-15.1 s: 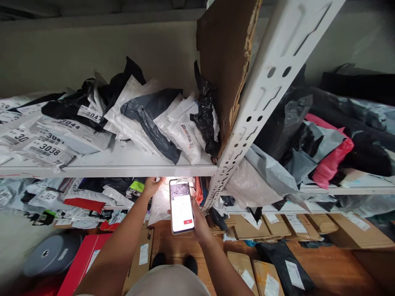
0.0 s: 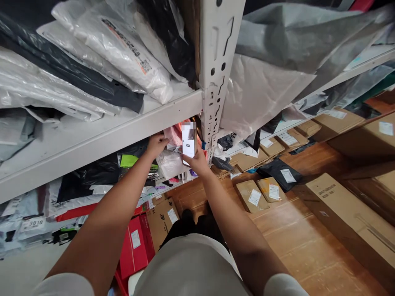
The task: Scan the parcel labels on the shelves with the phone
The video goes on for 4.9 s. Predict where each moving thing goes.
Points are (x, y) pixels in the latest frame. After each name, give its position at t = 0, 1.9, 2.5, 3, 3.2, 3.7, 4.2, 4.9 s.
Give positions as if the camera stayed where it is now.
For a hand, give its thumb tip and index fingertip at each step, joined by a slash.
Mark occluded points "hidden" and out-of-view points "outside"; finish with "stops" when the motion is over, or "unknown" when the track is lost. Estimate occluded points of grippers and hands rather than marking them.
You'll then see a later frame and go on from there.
smartphone: (189, 143) (192, 171) (190, 170) (190, 172) (191, 173) (191, 178) (192, 203) (208, 201)
white plastic parcel with label: (170, 162) (166, 157) (165, 157) (165, 158) (165, 159) (165, 158) (173, 155) (180, 159)
left hand: (167, 141)/(163, 145) (151, 147)/(152, 150) (151, 148)/(153, 150) (151, 148)/(153, 149) (151, 147)/(153, 149) (151, 148)/(153, 150) (152, 147)/(153, 151) (177, 154)/(166, 142)
right hand: (179, 156)/(184, 146) (202, 161)/(192, 161) (201, 159)/(190, 159) (195, 180)/(191, 161) (196, 188)/(191, 162) (200, 202)/(189, 166) (200, 224)/(189, 187) (230, 222)/(206, 187)

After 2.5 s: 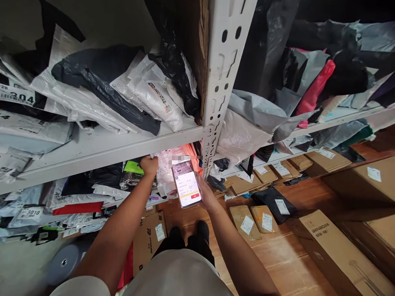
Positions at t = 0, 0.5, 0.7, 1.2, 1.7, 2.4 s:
smartphone: (186, 183) (187, 185) (187, 186) (187, 190) (184, 212) (198, 213)
white plastic parcel with label: (166, 169) (166, 170) (166, 170) (166, 169) (174, 167) (180, 172)
left hand: (156, 158)/(157, 160) (156, 158)/(157, 160) (156, 158)/(157, 159) (156, 158)/(157, 160) (157, 158)/(157, 161) (177, 168)/(170, 155)
right hand: (197, 175)/(188, 174) (189, 192)/(189, 176) (190, 199)/(189, 177) (191, 211)/(187, 180) (188, 231)/(183, 199) (213, 233)/(198, 201)

